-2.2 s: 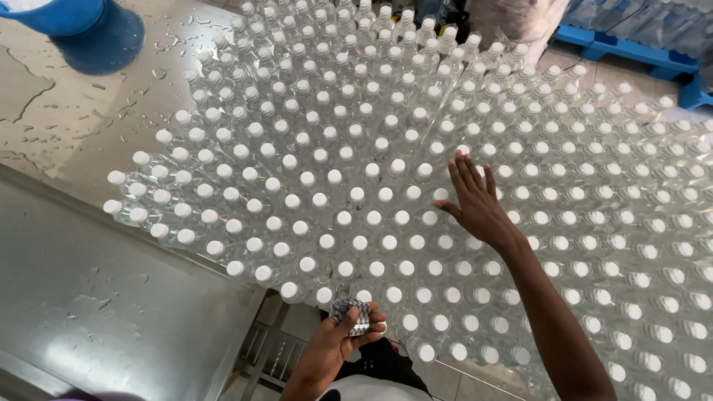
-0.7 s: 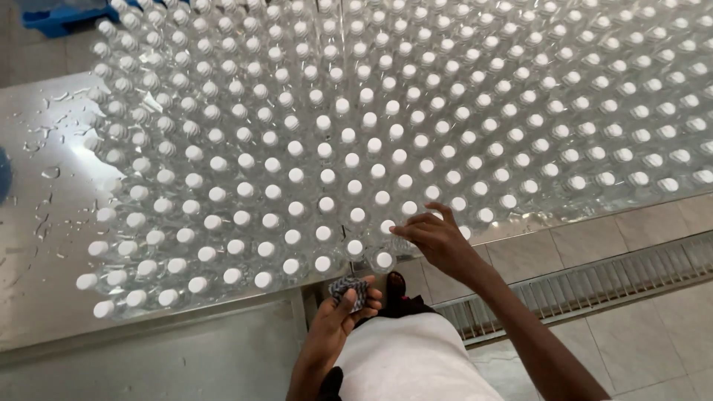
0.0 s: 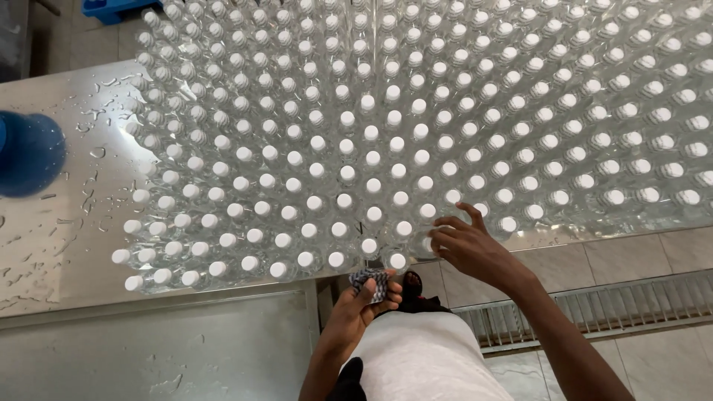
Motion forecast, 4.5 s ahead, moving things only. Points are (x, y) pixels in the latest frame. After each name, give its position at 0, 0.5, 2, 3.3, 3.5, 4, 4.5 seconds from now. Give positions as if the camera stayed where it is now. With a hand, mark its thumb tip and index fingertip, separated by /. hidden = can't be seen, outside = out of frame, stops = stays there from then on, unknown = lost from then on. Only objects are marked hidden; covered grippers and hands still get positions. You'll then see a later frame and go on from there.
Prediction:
stack of black-and-white printed plastic cap seals: (370, 285) (378, 281) (360, 295) (384, 285) (381, 285) (379, 283) (387, 282)
left hand: (372, 281)/(392, 277) (381, 277)/(405, 273) (360, 289)/(383, 279) (383, 281)/(411, 276) (380, 280)/(405, 269) (378, 277)/(399, 266) (384, 275)/(410, 264)
right hand: (436, 254)/(434, 252) (432, 266)/(426, 248) (433, 226)/(434, 220) (420, 242)/(418, 233) (426, 182)/(418, 166) (431, 192)/(428, 187) (432, 197)/(425, 185)

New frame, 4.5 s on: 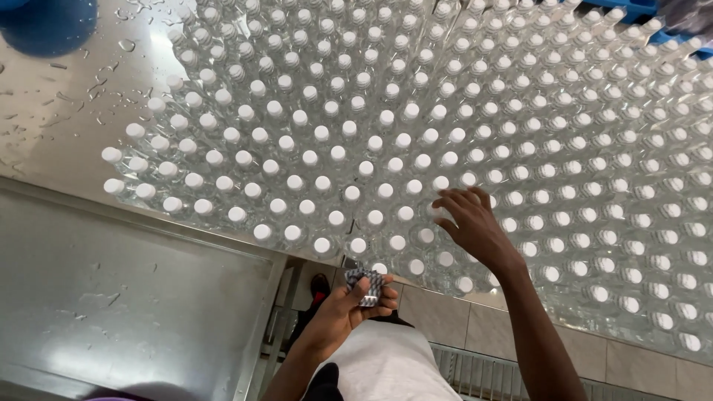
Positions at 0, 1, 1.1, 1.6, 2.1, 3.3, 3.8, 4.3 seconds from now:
stack of black-and-white printed plastic cap seals: (364, 286) (368, 284) (369, 277) (335, 266) (351, 261) (383, 264) (348, 255) (336, 251)
left hand: (366, 279)/(392, 278) (369, 276)/(396, 289) (371, 270)/(399, 281) (332, 260)/(362, 258) (352, 253)/(380, 256) (389, 258)/(410, 271) (352, 247)/(372, 243) (338, 243)/(358, 239)
right hand: (437, 224)/(435, 211) (438, 215)/(438, 199) (452, 173)/(450, 162) (443, 184)/(434, 175) (440, 193)/(442, 189) (400, 261)/(400, 247) (458, 143)/(452, 139) (449, 165)/(450, 162)

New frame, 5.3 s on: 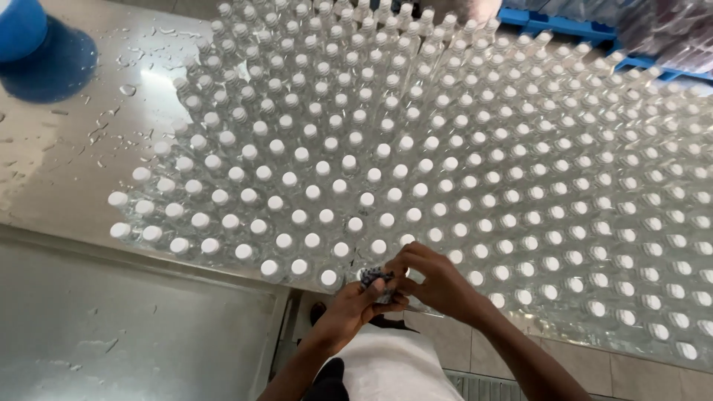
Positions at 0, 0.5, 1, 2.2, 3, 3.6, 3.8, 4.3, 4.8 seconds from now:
stack of black-and-white printed plastic cap seals: (375, 281) (373, 289) (355, 290) (359, 289) (374, 307) (371, 325) (349, 317) (334, 317) (341, 310)
left hand: (381, 280)/(403, 282) (375, 284)/(396, 280) (354, 288)/(376, 280) (359, 284)/(381, 277) (382, 305)/(401, 308) (377, 324)/(393, 332) (353, 313)/(371, 316) (338, 310)/(357, 310) (343, 304)/(365, 306)
right hand: (391, 281)/(385, 270) (437, 191)/(428, 182) (454, 159)/(448, 153) (452, 170)/(454, 166) (394, 314)/(394, 299) (389, 320)/(389, 303) (388, 298)/(385, 284) (386, 307)/(380, 301) (385, 311)/(387, 309)

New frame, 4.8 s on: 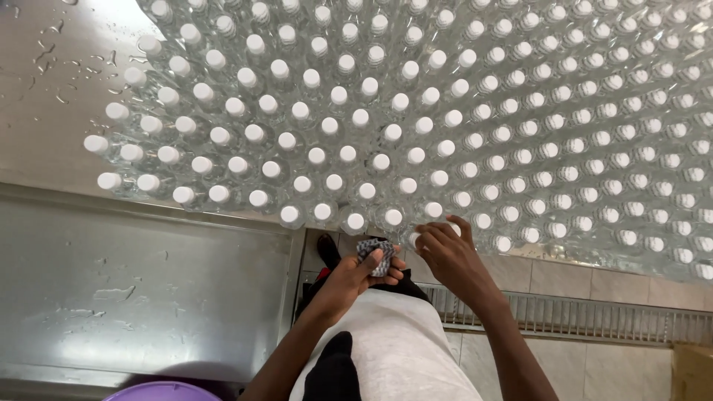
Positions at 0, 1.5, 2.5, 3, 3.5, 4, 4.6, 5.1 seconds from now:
stack of black-and-white printed plastic cap seals: (375, 256) (377, 255) (405, 239) (426, 243) (403, 247) (397, 247) (395, 242) (420, 262)
left hand: (379, 252)/(399, 250) (384, 250)/(402, 245) (413, 234)/(429, 233) (435, 238)/(449, 240) (408, 239)/(424, 234) (401, 241)/(419, 234) (397, 237)/(420, 232) (417, 252)/(447, 257)
right hand: (417, 252)/(421, 251) (442, 219)/(432, 210) (447, 229)/(437, 208) (447, 232)/(445, 215) (442, 171)/(434, 161) (442, 195)/(436, 177) (441, 195)/(430, 164) (426, 254)/(407, 234)

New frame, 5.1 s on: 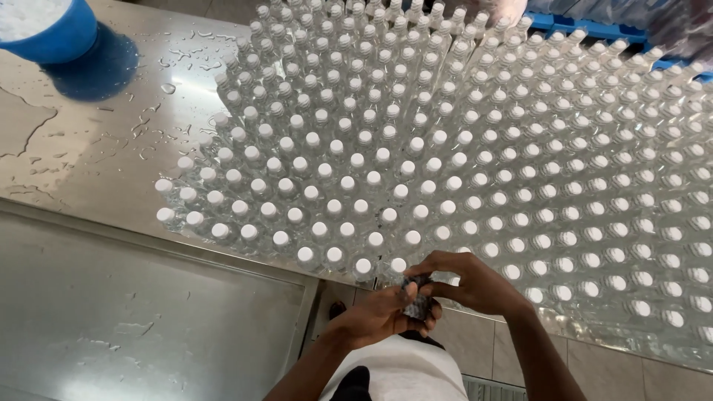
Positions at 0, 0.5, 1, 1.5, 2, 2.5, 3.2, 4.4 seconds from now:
stack of black-and-white printed plastic cap seals: (417, 297) (426, 285) (436, 268) (418, 268) (384, 280) (394, 278) (416, 276) (390, 287)
left hand: (412, 284)/(443, 297) (430, 275)/(449, 271) (440, 257)/(456, 273) (414, 252)/(433, 251) (379, 266)/(396, 254) (391, 264)/(407, 254) (419, 270)/(439, 272) (389, 278)/(405, 270)
right hand: (422, 291)/(406, 272) (436, 274)/(422, 261) (452, 264)/(444, 245) (454, 213)/(453, 200) (455, 209)/(449, 202) (452, 218)/(446, 189) (425, 272)/(420, 255) (455, 189)/(457, 186)

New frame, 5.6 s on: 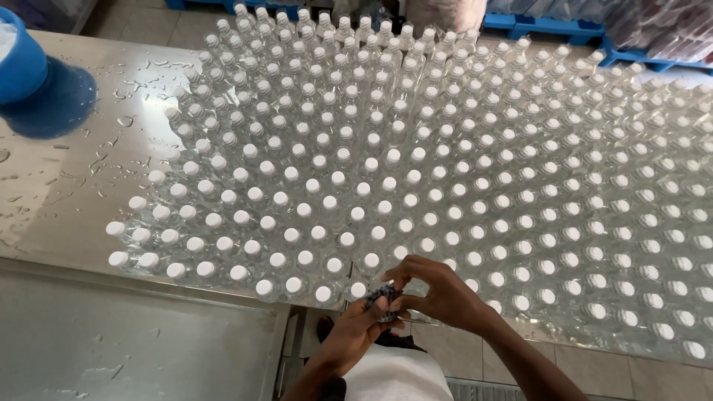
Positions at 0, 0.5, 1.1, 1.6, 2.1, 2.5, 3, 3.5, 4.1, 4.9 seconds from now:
stack of black-and-white printed plastic cap seals: (384, 303) (364, 302) (339, 307) (342, 305) (357, 285) (382, 287) (355, 291) (342, 293) (342, 290) (361, 291)
left hand: (382, 299)/(400, 300) (360, 294)/(382, 283) (333, 301)/(352, 286) (339, 299)/(358, 285) (354, 281)/(375, 267) (382, 281)/(406, 282) (349, 287)/(370, 272) (335, 288)/(356, 274) (338, 284)/(359, 270) (356, 282)/(381, 277)
right hand: (392, 300)/(384, 279) (389, 241)/(381, 229) (412, 184)/(414, 174) (415, 183)/(410, 161) (393, 245)/(382, 222) (397, 276)/(386, 249) (424, 144)/(416, 133) (421, 157)/(420, 152) (420, 166)/(416, 151) (378, 232)/(374, 217)

